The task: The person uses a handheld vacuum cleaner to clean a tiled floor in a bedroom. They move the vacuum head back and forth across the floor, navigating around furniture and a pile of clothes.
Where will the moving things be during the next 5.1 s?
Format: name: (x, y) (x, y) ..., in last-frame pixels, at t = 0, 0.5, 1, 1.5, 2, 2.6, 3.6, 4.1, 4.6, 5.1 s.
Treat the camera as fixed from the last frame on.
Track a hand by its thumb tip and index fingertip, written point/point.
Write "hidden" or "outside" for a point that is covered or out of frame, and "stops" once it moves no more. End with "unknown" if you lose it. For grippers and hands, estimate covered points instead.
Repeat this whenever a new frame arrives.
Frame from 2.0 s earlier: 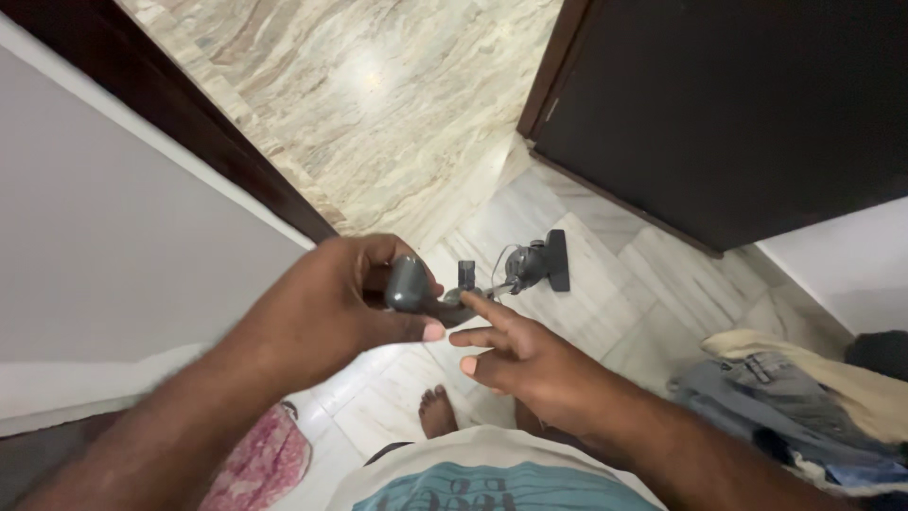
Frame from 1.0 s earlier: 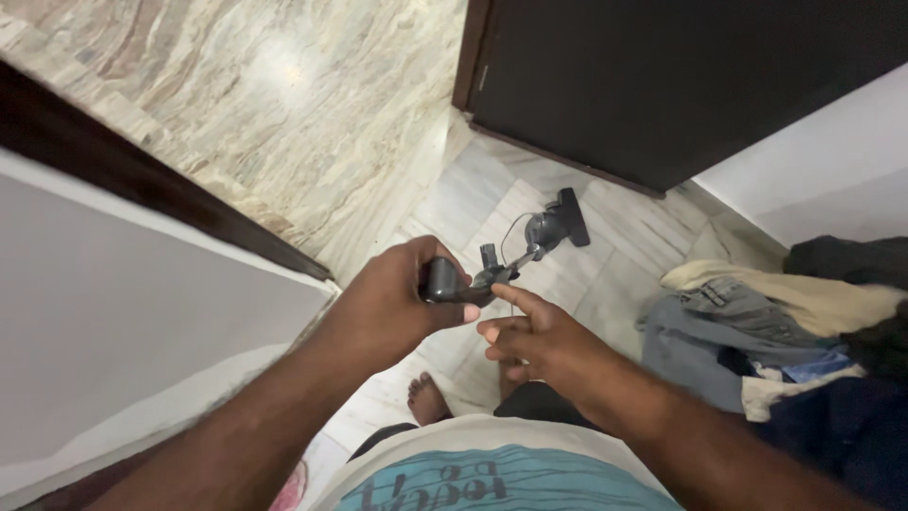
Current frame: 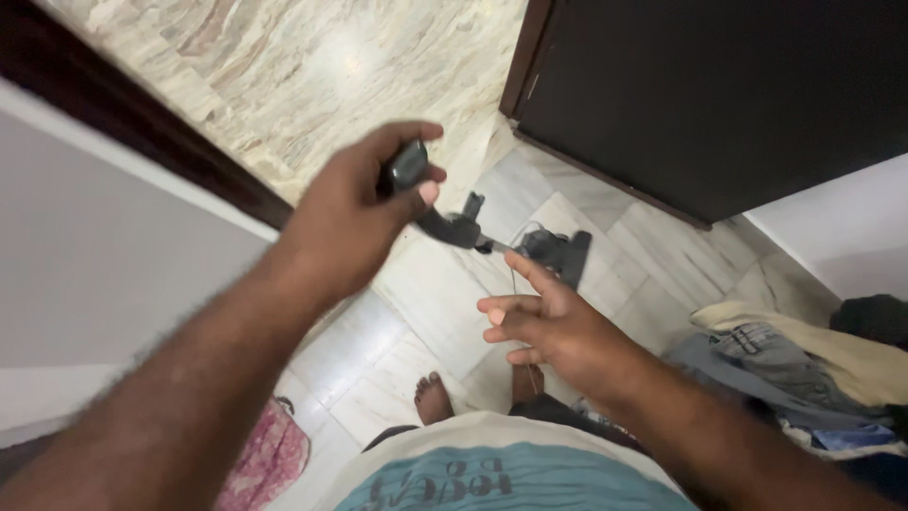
grey corded stick vacuum cleaner: (484, 244) (633, 255) (632, 193) (637, 238) (695, 269) (661, 324) (733, 308) (740, 334) (733, 295) (731, 288)
left hand: (434, 190)/(434, 136) (584, 231)/(583, 185) (585, 118)/(577, 63) (572, 176)/(544, 148) (627, 230)/(571, 227) (603, 360)/(550, 402) (703, 357)/(629, 422) (750, 414)/(694, 474) (710, 376)/(706, 408) (726, 369)/(691, 406)
right hand: (492, 307)/(510, 260) (601, 283)/(598, 251) (615, 218)/(574, 182) (615, 266)/(592, 245) (655, 290)/(627, 259) (617, 357)/(555, 311) (668, 355)/(621, 316) (679, 381)/(607, 353) (686, 344)/(641, 319) (671, 339)/(626, 314)

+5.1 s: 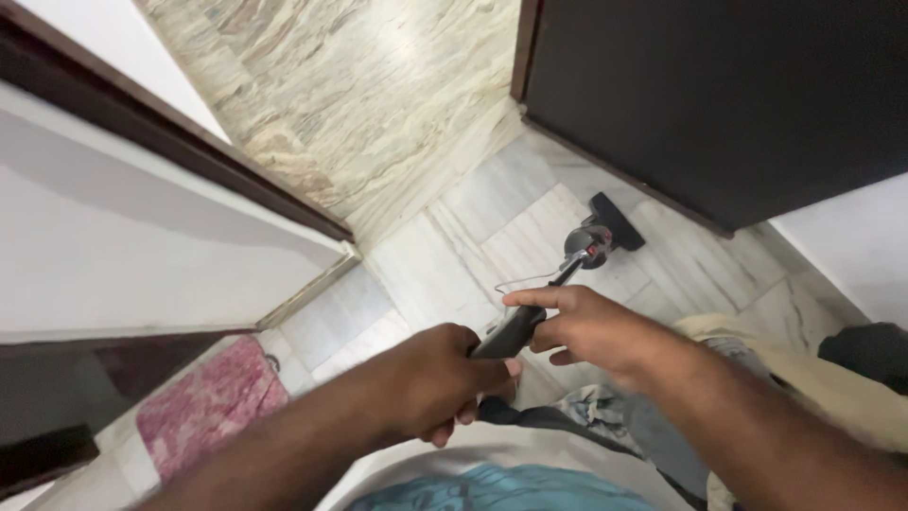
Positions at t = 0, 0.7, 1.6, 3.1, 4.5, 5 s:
grey corded stick vacuum cleaner: (556, 281) (473, 351) (485, 403) (463, 383) (468, 406) (501, 495)
left hand: (523, 366)/(494, 402) (424, 440)/(403, 457) (478, 462)/outside (478, 450)/(502, 479) (471, 508)/outside outside
right hand: (526, 335)/(501, 305) (459, 395)/(445, 349) (506, 415)/(523, 384) (488, 457)/(493, 421) outside outside

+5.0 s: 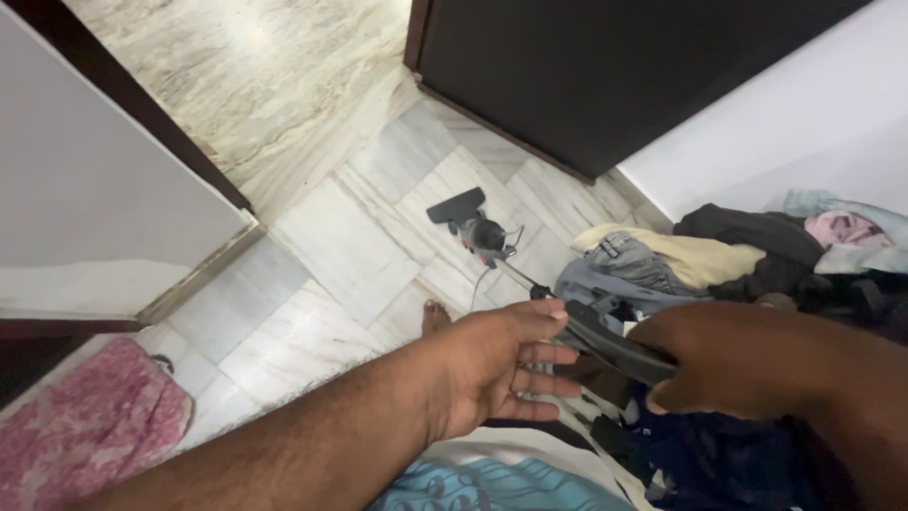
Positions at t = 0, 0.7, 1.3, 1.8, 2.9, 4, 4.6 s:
grey corded stick vacuum cleaner: (539, 291) (502, 232) (537, 189) (556, 141) (472, 105) (298, 48) (231, 37)
left hand: (555, 316)/(562, 317) (558, 278)/(555, 283) (602, 200)/(610, 237) (623, 120)/(626, 166) (529, 76)/(554, 122) (341, 17)/(388, 74) (270, 37)/(326, 94)
right hand: (662, 411)/(657, 388) (605, 321)/(593, 306) (662, 237)/(670, 254) (691, 153)/(685, 161) (601, 115)/(603, 124) (417, 89)/(428, 91) (329, 97)/(344, 92)

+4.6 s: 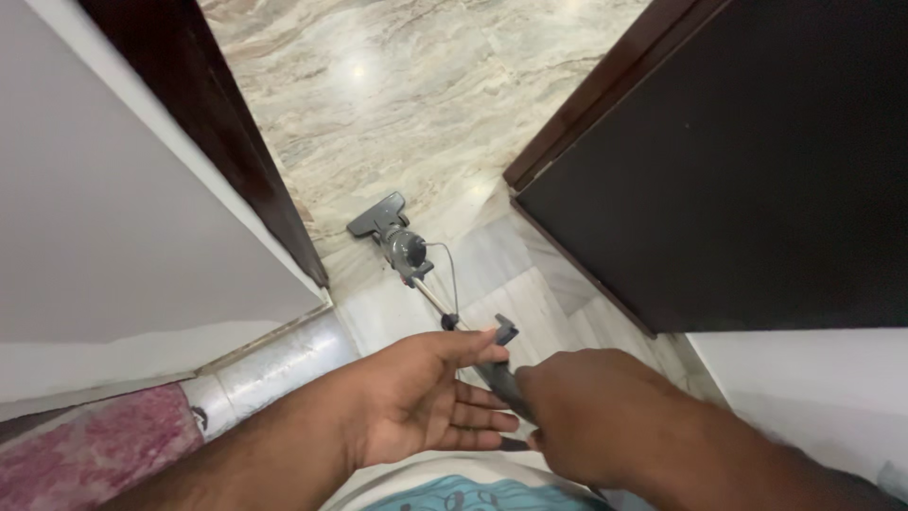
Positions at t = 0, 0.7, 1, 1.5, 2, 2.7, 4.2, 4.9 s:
grey corded stick vacuum cleaner: (450, 321) (421, 273) (433, 279) (399, 247) (411, 261) (400, 258) (449, 134) (538, 102)
left hand: (486, 332)/(507, 365) (426, 284)/(459, 302) (438, 280)/(464, 303) (406, 276)/(426, 274) (419, 283)/(452, 288) (432, 309)/(428, 294) (527, 169)/(503, 169) (566, 95)/(522, 133)
right hand: (544, 444)/(547, 418) (482, 344)/(489, 358) (524, 342)/(512, 368) (451, 314)/(427, 331) (485, 319)/(454, 337) (446, 321)/(421, 336) (499, 186)/(480, 195) (598, 132)/(575, 131)

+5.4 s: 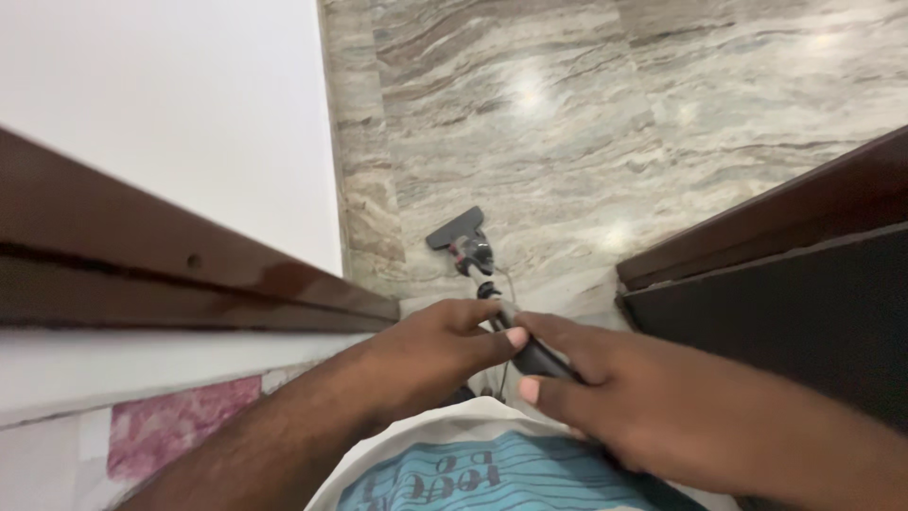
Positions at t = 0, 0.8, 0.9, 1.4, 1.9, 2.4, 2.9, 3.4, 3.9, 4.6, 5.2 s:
grey corded stick vacuum cleaner: (488, 291) (447, 189) (445, 185) (428, 166) (429, 112) (468, 80) (478, 59) (459, 52) (453, 53) (450, 57) (428, 50)
left hand: (530, 334)/(517, 331) (479, 256)/(466, 234) (475, 230)/(471, 216) (454, 207)/(473, 224) (445, 120)/(455, 151) (509, 96)/(492, 120) (484, 66)/(495, 90) (491, 72)/(472, 92) (492, 81)/(489, 91) (472, 68)/(482, 95) (474, 74)/(444, 96)
right hand: (516, 381)/(527, 335) (490, 244)/(529, 246) (479, 229)/(526, 232) (439, 211)/(504, 208) (439, 146)/(449, 160) (510, 116)/(512, 134) (498, 56)/(504, 112) (488, 82)/(487, 99) (487, 82)/(490, 117) (486, 78)/(508, 121) (459, 107)/(456, 122)

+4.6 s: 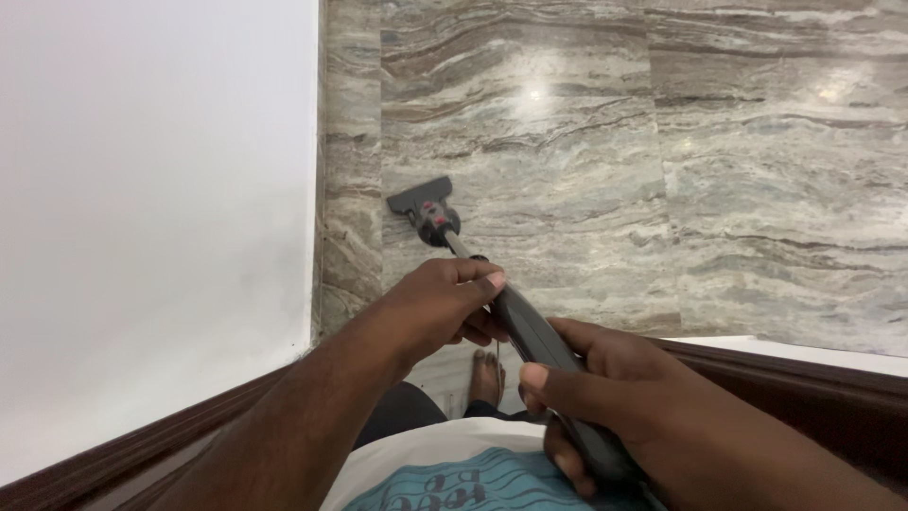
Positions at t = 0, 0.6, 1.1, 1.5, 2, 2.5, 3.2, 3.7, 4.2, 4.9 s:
grey corded stick vacuum cleaner: (472, 260) (445, 235) (444, 257) (449, 223) (418, 195) (408, 230) (417, 218) (395, 217) (384, 242) (435, 225)
left hand: (498, 277)/(502, 281) (499, 289)/(454, 261) (460, 254)/(462, 310) (460, 228)/(471, 271) (456, 241)/(450, 248) (388, 312)/(378, 288) (396, 313)/(393, 304) (342, 282)/(345, 269) (324, 277)/(334, 263) (382, 306)/(407, 271)
right hand: (520, 362)/(534, 370) (477, 363)/(467, 343) (493, 383)/(487, 389) (494, 320)/(470, 325) (463, 343)/(459, 326) (483, 319)/(470, 318) (464, 336)/(453, 335) (479, 331)/(470, 334) (482, 323)/(468, 323) (453, 335)/(449, 330)

